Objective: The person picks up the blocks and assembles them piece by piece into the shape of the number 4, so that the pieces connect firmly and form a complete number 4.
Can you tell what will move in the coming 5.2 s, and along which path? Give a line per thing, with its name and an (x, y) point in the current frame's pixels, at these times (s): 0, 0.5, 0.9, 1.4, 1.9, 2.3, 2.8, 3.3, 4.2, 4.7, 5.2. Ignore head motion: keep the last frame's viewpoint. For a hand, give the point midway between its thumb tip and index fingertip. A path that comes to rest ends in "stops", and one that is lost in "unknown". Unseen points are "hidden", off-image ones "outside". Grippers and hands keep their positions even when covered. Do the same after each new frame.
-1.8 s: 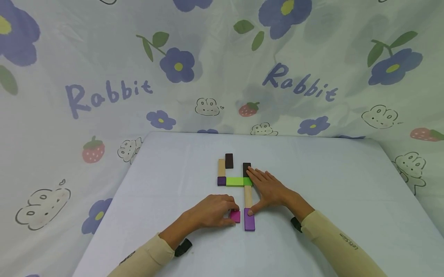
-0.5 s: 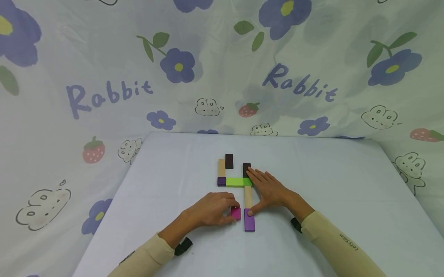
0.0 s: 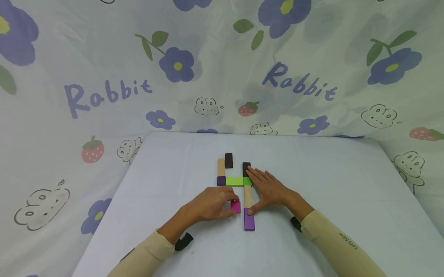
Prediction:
small magenta cube block: (235, 207) (236, 199) (234, 195) (232, 187) (228, 180) (226, 175) (224, 170) (223, 165) (221, 159) (221, 156) (220, 154)
left hand: (229, 210) (230, 203) (229, 198) (226, 190) (222, 184) (220, 179) (218, 173) (218, 168) (215, 161) (214, 157) (214, 155)

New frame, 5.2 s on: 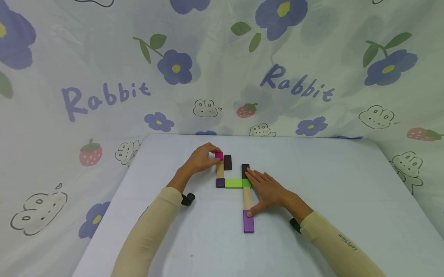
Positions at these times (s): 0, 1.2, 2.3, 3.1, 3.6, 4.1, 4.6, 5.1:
left hand: (213, 157) (213, 156) (213, 157) (216, 157) (218, 158) (218, 163) (221, 179) (231, 206)

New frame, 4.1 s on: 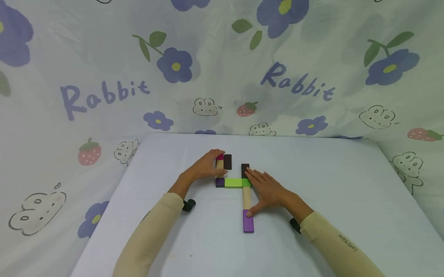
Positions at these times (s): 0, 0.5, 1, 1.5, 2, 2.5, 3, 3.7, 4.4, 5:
left hand: (218, 162) (221, 179) (231, 205) unknown

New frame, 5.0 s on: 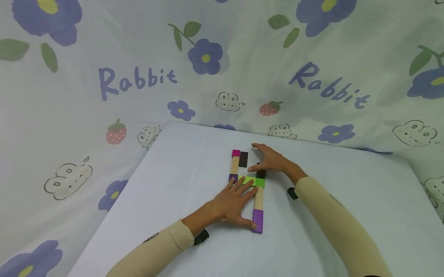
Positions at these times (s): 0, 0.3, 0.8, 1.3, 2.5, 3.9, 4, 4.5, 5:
dark brown rectangular block: (243, 159) (243, 159) (243, 159) (244, 159) (244, 159) (266, 158) (268, 159) (276, 170) (278, 175)
right hand: (243, 158) (241, 158) (238, 159) (235, 160) (235, 160) (258, 160) (260, 161) (269, 171) (272, 178)

